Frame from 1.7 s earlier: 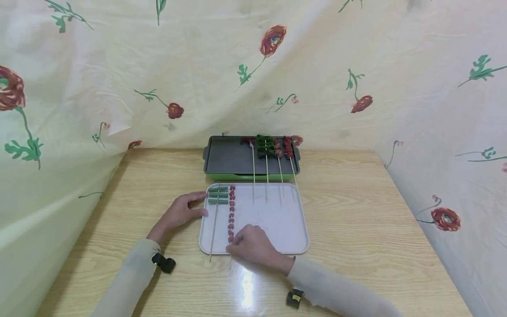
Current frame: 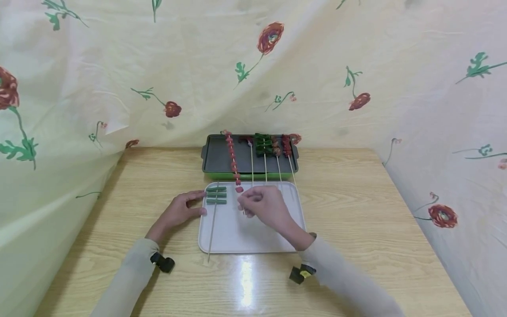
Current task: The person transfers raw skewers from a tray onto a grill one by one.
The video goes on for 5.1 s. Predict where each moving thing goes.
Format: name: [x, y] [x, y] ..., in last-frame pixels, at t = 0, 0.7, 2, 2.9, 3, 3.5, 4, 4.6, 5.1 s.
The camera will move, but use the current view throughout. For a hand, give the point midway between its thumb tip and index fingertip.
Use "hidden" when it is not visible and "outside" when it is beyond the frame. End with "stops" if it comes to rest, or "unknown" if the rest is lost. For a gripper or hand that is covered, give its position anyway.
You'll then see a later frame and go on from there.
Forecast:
red meat slice skewer: [234, 164] [235, 153] stops
right hand: [247, 201] [242, 174] [242, 177] [248, 176] [250, 175] [240, 200] [225, 222] [220, 235] [216, 239]

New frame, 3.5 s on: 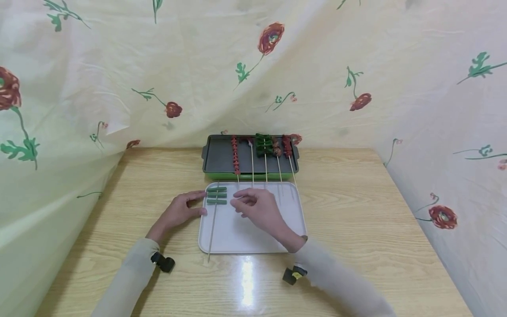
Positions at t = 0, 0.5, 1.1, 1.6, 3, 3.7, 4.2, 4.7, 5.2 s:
green bean skewer: [216, 201] [216, 201] [216, 201] [216, 200] [211, 190] [217, 155] [219, 147] stops
right hand: [240, 200] [225, 222] [220, 235] [217, 239] [215, 236] [221, 197] [220, 181] [220, 175] [221, 175]

